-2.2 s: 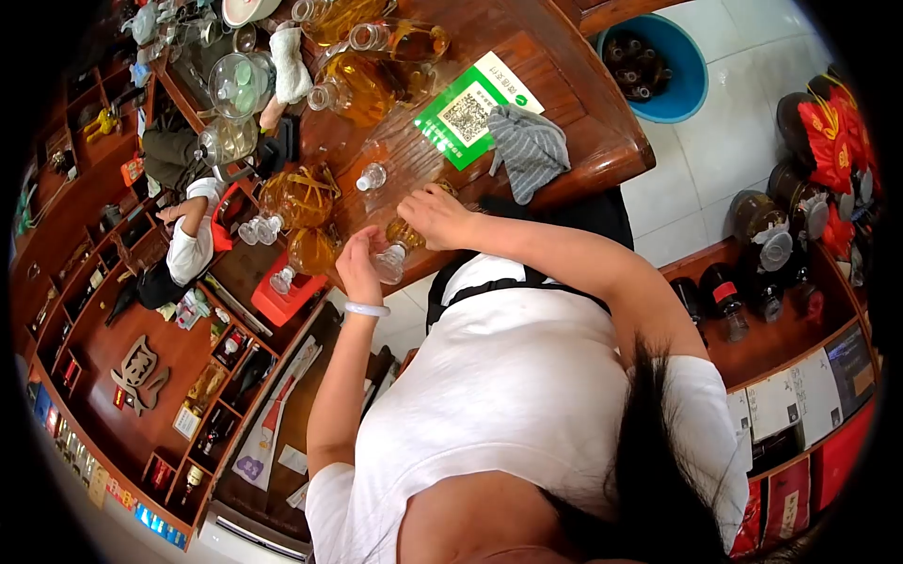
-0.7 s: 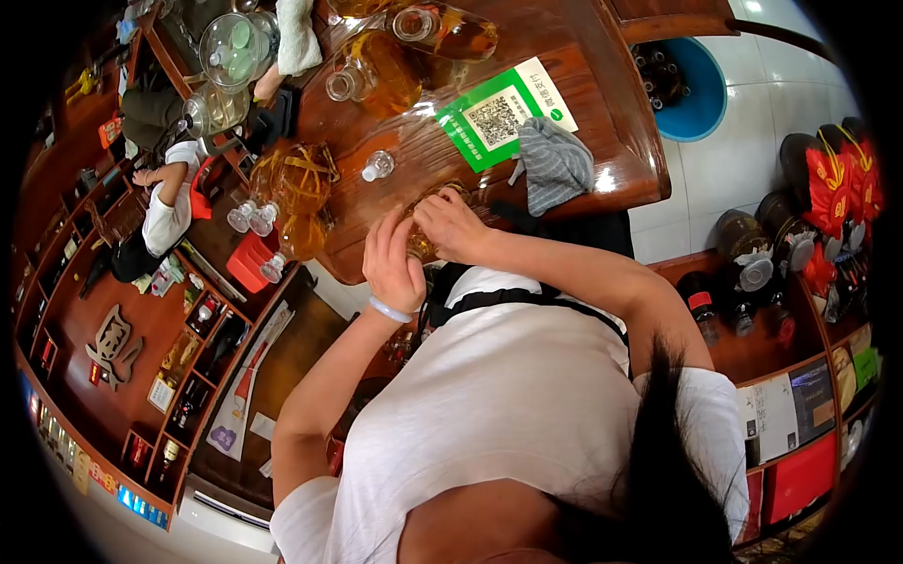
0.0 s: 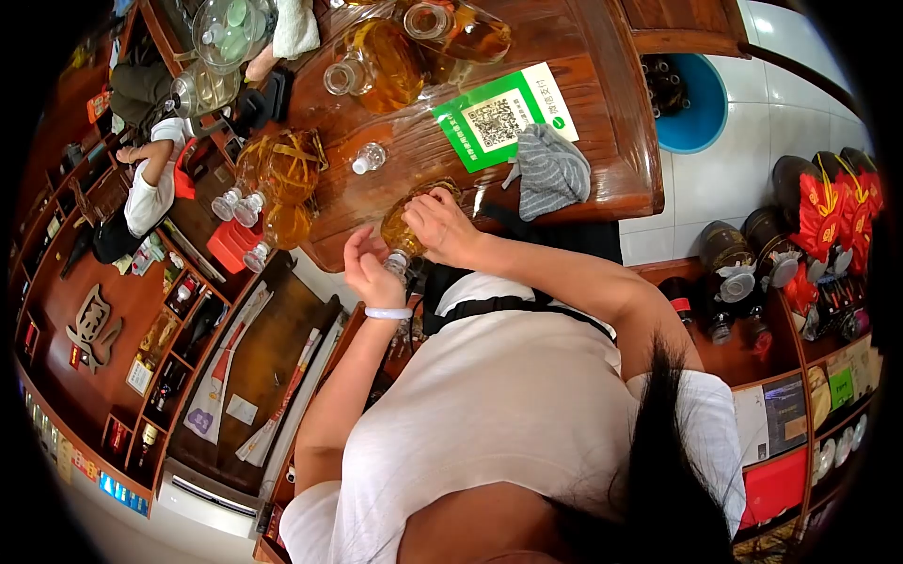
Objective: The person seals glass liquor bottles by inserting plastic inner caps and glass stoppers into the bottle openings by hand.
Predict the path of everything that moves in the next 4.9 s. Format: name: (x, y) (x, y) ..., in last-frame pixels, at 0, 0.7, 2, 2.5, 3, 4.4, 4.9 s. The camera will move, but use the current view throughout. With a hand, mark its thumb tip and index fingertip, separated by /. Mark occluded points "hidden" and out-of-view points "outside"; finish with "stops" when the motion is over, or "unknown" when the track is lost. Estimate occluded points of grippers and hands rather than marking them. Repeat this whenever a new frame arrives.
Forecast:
round glass liquor bottle with stopper: (412, 227) (417, 223) (415, 244) (421, 237) (423, 237) (373, 357) (384, 347)
left hand: (365, 254)/(366, 228) (390, 256)/(398, 227) (401, 254)/(402, 253) (410, 253)/(400, 256) (406, 252)/(399, 253) (370, 369)/(360, 340) (377, 364)/(367, 326)
right hand: (423, 240)/(411, 222) (423, 236)/(413, 223) (423, 241)/(413, 216) (423, 238)/(414, 216) (424, 236)/(413, 214) (388, 374)/(360, 317) (394, 362)/(376, 311)

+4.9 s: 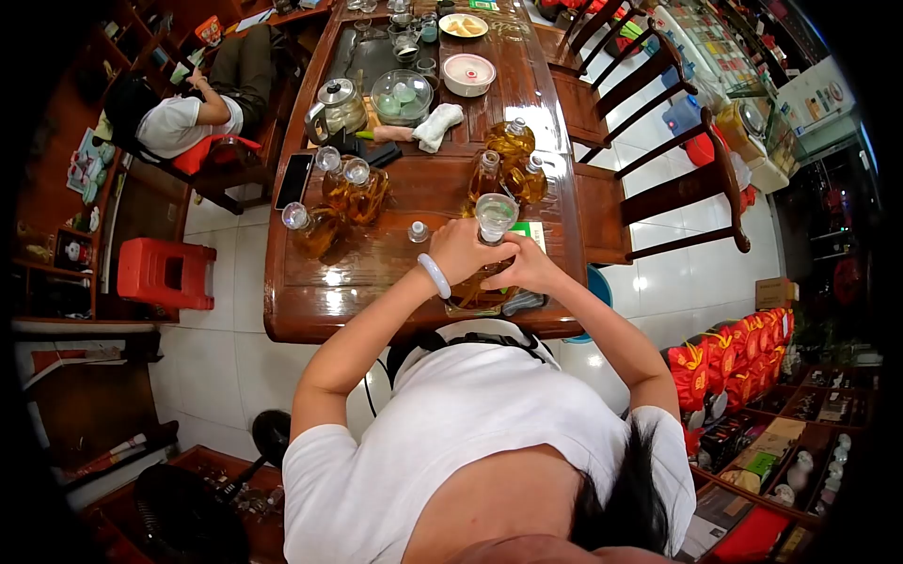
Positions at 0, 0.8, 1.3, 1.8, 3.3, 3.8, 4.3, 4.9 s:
round glass liquor bottle with stopper: (478, 275) (482, 239) (474, 258) (482, 285) (434, 268) stops
left hand: (508, 249)/(487, 244) (473, 259)/(466, 215) (481, 260)/(476, 221) (490, 284)/(483, 272) (467, 276)/(466, 268) (468, 284)/(467, 273) (467, 280)/(465, 272) (468, 279)/(465, 264)
right hand: (485, 286)/(484, 248) (491, 250)/(497, 221) (475, 270)/(482, 230) (501, 281)/(499, 238) (458, 253)/(464, 265) (444, 275)/(446, 272) (454, 260)/(458, 269) (468, 253)/(472, 271)

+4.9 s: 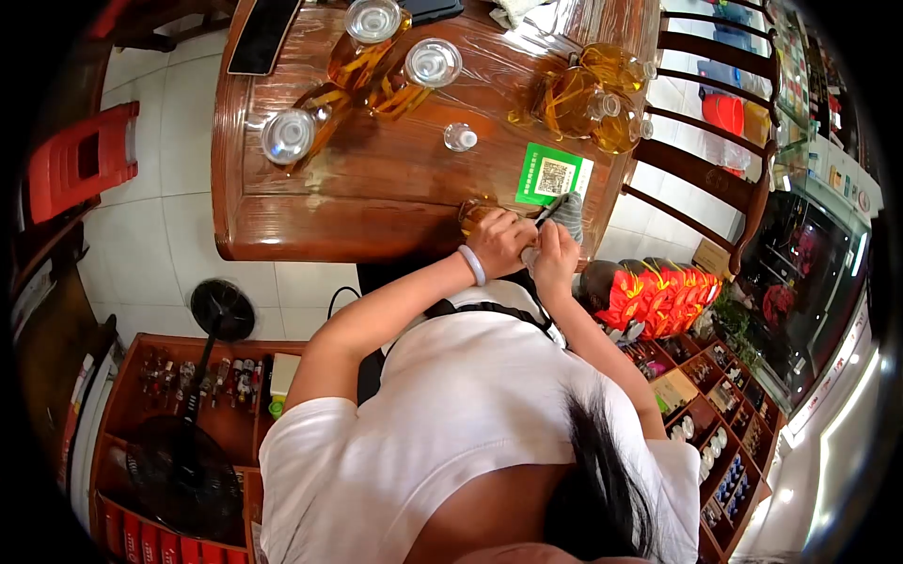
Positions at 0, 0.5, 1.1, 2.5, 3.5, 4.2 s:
round glass liquor bottle with stopper: (488, 226) (523, 257) (513, 244) (532, 225) (515, 230) (530, 219)
left hand: (528, 247)/(535, 233) (511, 263)/(521, 227) (532, 218)/(506, 232) (549, 243)/(541, 246) (514, 224)/(509, 238) (544, 247)/(540, 248)
right hand: (545, 223)/(538, 240) (566, 237)/(564, 218) (496, 248)/(513, 228) (509, 249)/(519, 228) (501, 245)/(511, 225) (514, 242)/(515, 226)

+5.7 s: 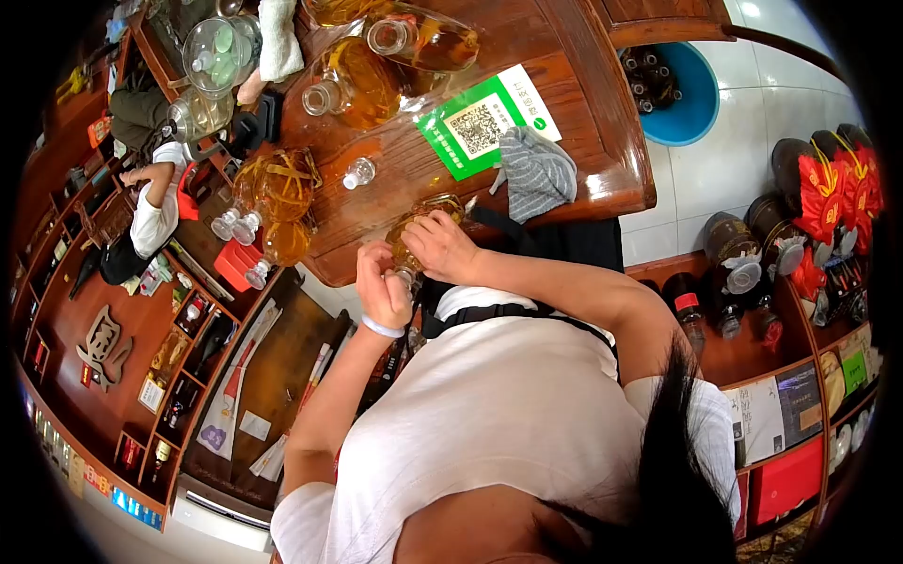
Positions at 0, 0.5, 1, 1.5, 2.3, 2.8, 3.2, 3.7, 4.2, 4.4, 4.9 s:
round glass liquor bottle with stopper: (419, 237) (417, 237) (419, 245) (432, 275) (412, 348) (393, 376) (389, 396) (384, 298) (424, 267) (444, 269) (447, 239)
left hand: (387, 273)/(387, 253) (379, 272)/(376, 258) (370, 252)/(378, 244) (337, 280)/(342, 224) (353, 327)/(347, 298) (312, 357)/(312, 332) (312, 376)/(305, 365) (330, 306)/(357, 289) (405, 274)/(406, 270) (431, 267)/(423, 268) (433, 270)/(427, 276)
right hand: (421, 259)/(411, 243) (421, 258)/(410, 242) (425, 261)/(411, 240) (430, 278)/(422, 220) (401, 366)/(397, 324) (381, 386)/(377, 352) (375, 401)/(373, 377) (407, 294)/(393, 263) (433, 265)/(421, 245) (438, 270)/(428, 248) (432, 260)/(430, 250)

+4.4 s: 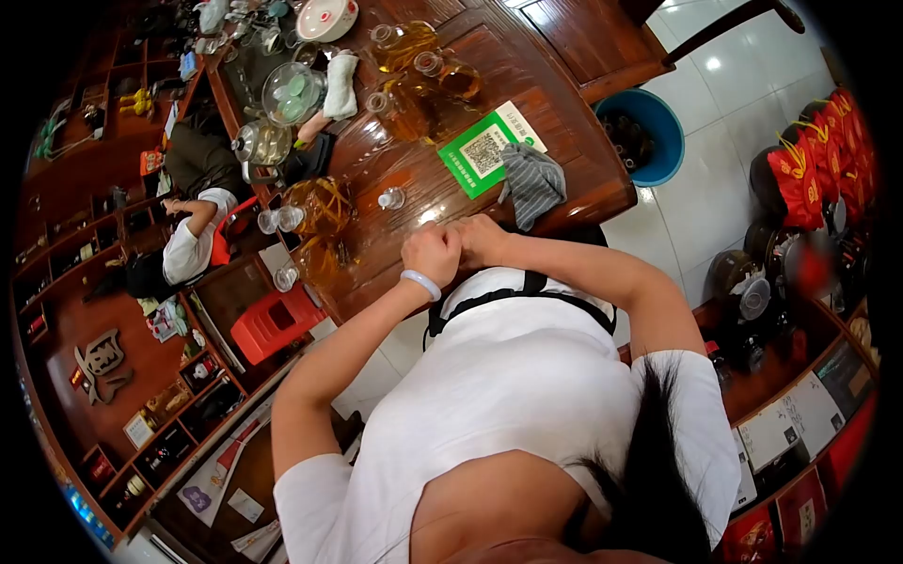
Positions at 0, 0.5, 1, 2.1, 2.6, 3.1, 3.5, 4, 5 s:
round glass liquor bottle with stopper: (463, 251) (464, 224) (458, 239) (477, 230) (460, 232) (440, 233) (434, 225) (434, 229) (421, 233)
left hand: (452, 231)/(444, 242) (453, 239)/(448, 248) (442, 235)/(442, 246) (456, 253)/(447, 230) (465, 249)/(457, 234) (447, 244)/(446, 230) (446, 244)/(447, 228) (448, 239)/(444, 227) (442, 245)/(440, 230)
right hand: (457, 264)/(448, 240) (452, 249)/(450, 238) (459, 262)/(450, 238) (439, 253)/(439, 240) (427, 275)/(434, 263) (415, 263)/(425, 262) (416, 254)/(424, 255) (429, 234)/(430, 244) (410, 259)/(417, 257)

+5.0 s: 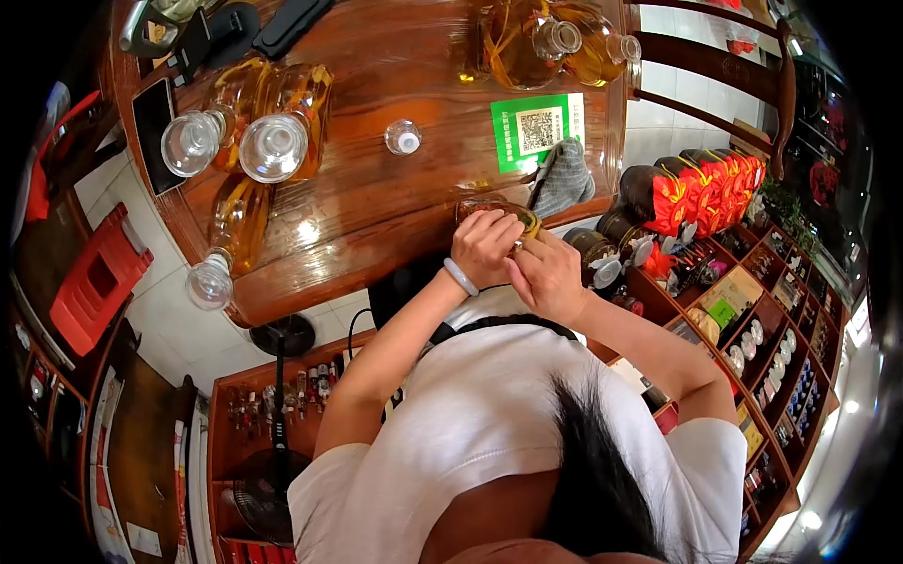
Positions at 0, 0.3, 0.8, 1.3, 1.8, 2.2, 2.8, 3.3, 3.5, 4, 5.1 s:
round glass liquor bottle with stopper: (502, 226) (507, 220) (511, 207) (518, 211) (531, 231) (531, 247) (494, 244) (495, 251) (495, 253) (521, 243) (539, 232)
left hand: (522, 246)/(519, 225) (522, 244)/(522, 222) (527, 245)/(525, 217) (524, 244)/(524, 219) (525, 241)/(529, 222) (505, 266)/(514, 218) (499, 217)/(489, 220) (472, 269)/(465, 264) (472, 272)/(462, 271) (544, 248)/(526, 257) (551, 255)/(555, 243)
right hand: (505, 266)/(522, 268) (517, 256)/(531, 268) (532, 245)/(541, 260) (556, 241)/(553, 259) (560, 233)/(549, 252) (546, 250)/(555, 216) (499, 250)/(498, 229) (484, 265)/(483, 252) (484, 266)/(485, 253) (494, 261)/(501, 233) (512, 252)/(521, 234)

